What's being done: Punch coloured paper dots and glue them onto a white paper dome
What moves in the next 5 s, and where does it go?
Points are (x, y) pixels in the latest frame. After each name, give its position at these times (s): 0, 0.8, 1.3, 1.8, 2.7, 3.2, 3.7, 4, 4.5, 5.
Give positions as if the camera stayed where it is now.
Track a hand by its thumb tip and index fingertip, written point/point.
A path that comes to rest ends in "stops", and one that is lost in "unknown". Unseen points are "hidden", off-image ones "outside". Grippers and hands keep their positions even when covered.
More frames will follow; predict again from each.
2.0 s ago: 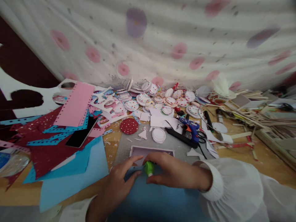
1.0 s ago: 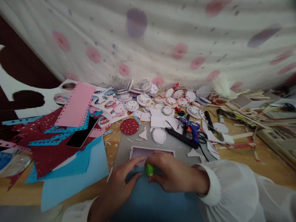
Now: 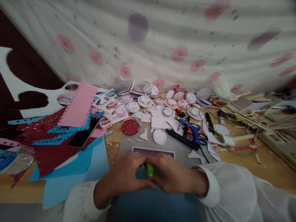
light blue paper sheet: (156, 202) (147, 193) (141, 185) (140, 183) stops
black smartphone: (84, 132) (91, 130) (93, 134) stops
left hand: (153, 181)/(149, 168) (99, 130)/(89, 125) (78, 129)/(84, 127) (80, 129)/(87, 125) (83, 139)/(89, 133) (89, 140)/(94, 131) (90, 138)/(92, 128) (88, 138)/(90, 128) (84, 135)/(86, 128) (86, 133)/(84, 126)
right hand: (152, 180)/(145, 171) (150, 177)/(148, 167) (150, 177)/(148, 171) (150, 176)/(149, 171) (150, 174)/(149, 170) stops

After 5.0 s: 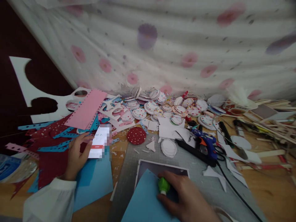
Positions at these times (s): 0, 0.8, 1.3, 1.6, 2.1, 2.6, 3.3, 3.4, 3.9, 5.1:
small green paper punch: (164, 186) (164, 185) (164, 185) (164, 185) (164, 185) (164, 185) (168, 189) (170, 195) (168, 201) (163, 201)
light blue paper sheet: (149, 205) (149, 203) (150, 204) (151, 204) (151, 204) (151, 207) outside outside outside outside
black smartphone: (99, 142) (99, 141) (98, 139) (97, 140) (95, 138) (94, 139) (93, 145) stops
left hand: (91, 141)/(90, 133) (101, 138)/(91, 130) (108, 136)/(93, 127) (107, 136)/(89, 125) (104, 135)/(87, 128) (104, 135)/(88, 128) (148, 191)/(145, 189) (150, 191)/(146, 201) (145, 201)/(150, 214) (143, 201)/(145, 204)
right hand: (162, 195)/(159, 189) (162, 196)/(160, 190) (162, 199)/(161, 191) (162, 199)/(161, 191) (162, 197)/(161, 188) (162, 198)/(162, 190) (164, 206)/(161, 190) (165, 215)/(162, 197) (173, 221)/(163, 204) (168, 221)/(160, 205)

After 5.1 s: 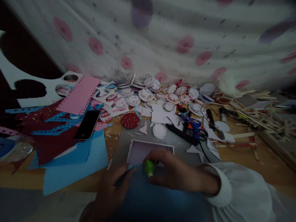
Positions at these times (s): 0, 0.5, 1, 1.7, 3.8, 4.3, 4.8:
small green paper punch: (149, 168) (148, 168) (148, 165) (153, 153) (161, 157) stops
light blue paper sheet: (160, 199) (155, 200) (153, 200) (151, 193) (142, 187) (142, 186) (146, 186)
left hand: (132, 169)/(134, 172) (139, 174)/(139, 160) unknown
right hand: (151, 181)/(146, 170) (151, 175)/(146, 170) (151, 171)/(142, 163) (150, 157)/(152, 160) (157, 160)/(160, 152) stops

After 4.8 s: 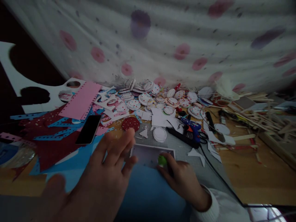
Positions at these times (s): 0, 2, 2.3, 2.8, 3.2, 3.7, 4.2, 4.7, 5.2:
small green paper punch: (162, 160) (195, 152) (189, 144) (149, 142) (132, 128) (131, 131) (134, 137) (139, 139) (142, 140)
light blue paper sheet: (148, 191) (190, 196) (184, 189) (155, 175) (159, 163) (150, 166) (153, 167) (155, 166) (155, 168)
shallow white rectangular tray: (152, 159) (152, 159) (150, 159) (146, 145) stops
right hand: (159, 165)/(161, 157) (194, 155)/(190, 153) (184, 150)/(184, 140) (149, 149)/(146, 138) (155, 145)/(156, 141) (155, 139)/(153, 139) (159, 144)/(157, 145) (158, 146)/(155, 146) (157, 146)/(154, 145)

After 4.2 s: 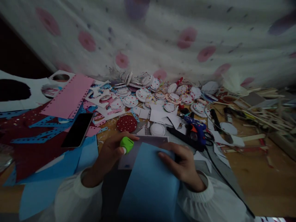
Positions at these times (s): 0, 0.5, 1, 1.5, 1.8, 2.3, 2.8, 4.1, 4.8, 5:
small green paper punch: (126, 145) (133, 145) (138, 146) (138, 149) (138, 149) (138, 148) (139, 150) (142, 147) (142, 146) (140, 144)
light blue paper sheet: (151, 184) (153, 183) (154, 184) (153, 182) (153, 181) (152, 180) (153, 180) (160, 188) (164, 190) (164, 188)
left hand: (124, 149)/(137, 142) (132, 148)/(136, 140) (141, 154)/(140, 140) (141, 158)/(142, 143) (141, 157)/(142, 144) (142, 156)/(141, 143) (142, 158)/(141, 144) (144, 152)/(145, 143) (147, 153)/(145, 142) (143, 147)/(144, 140)
right hand: (159, 152)/(157, 152) (157, 154)/(154, 154) (156, 153)/(152, 152) (154, 151)/(151, 151) (155, 152)/(151, 152) (154, 151)/(150, 151) (154, 150)/(151, 150) (148, 164)/(141, 136) (154, 152)/(154, 154) (156, 147)/(158, 154)

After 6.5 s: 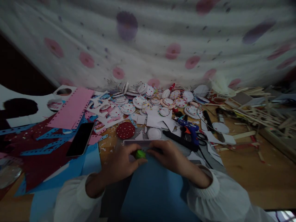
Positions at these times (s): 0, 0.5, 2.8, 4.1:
left hand: (146, 158)/(144, 154) (141, 160)/(149, 149) (149, 164)/(142, 160) (146, 163)/(143, 155)

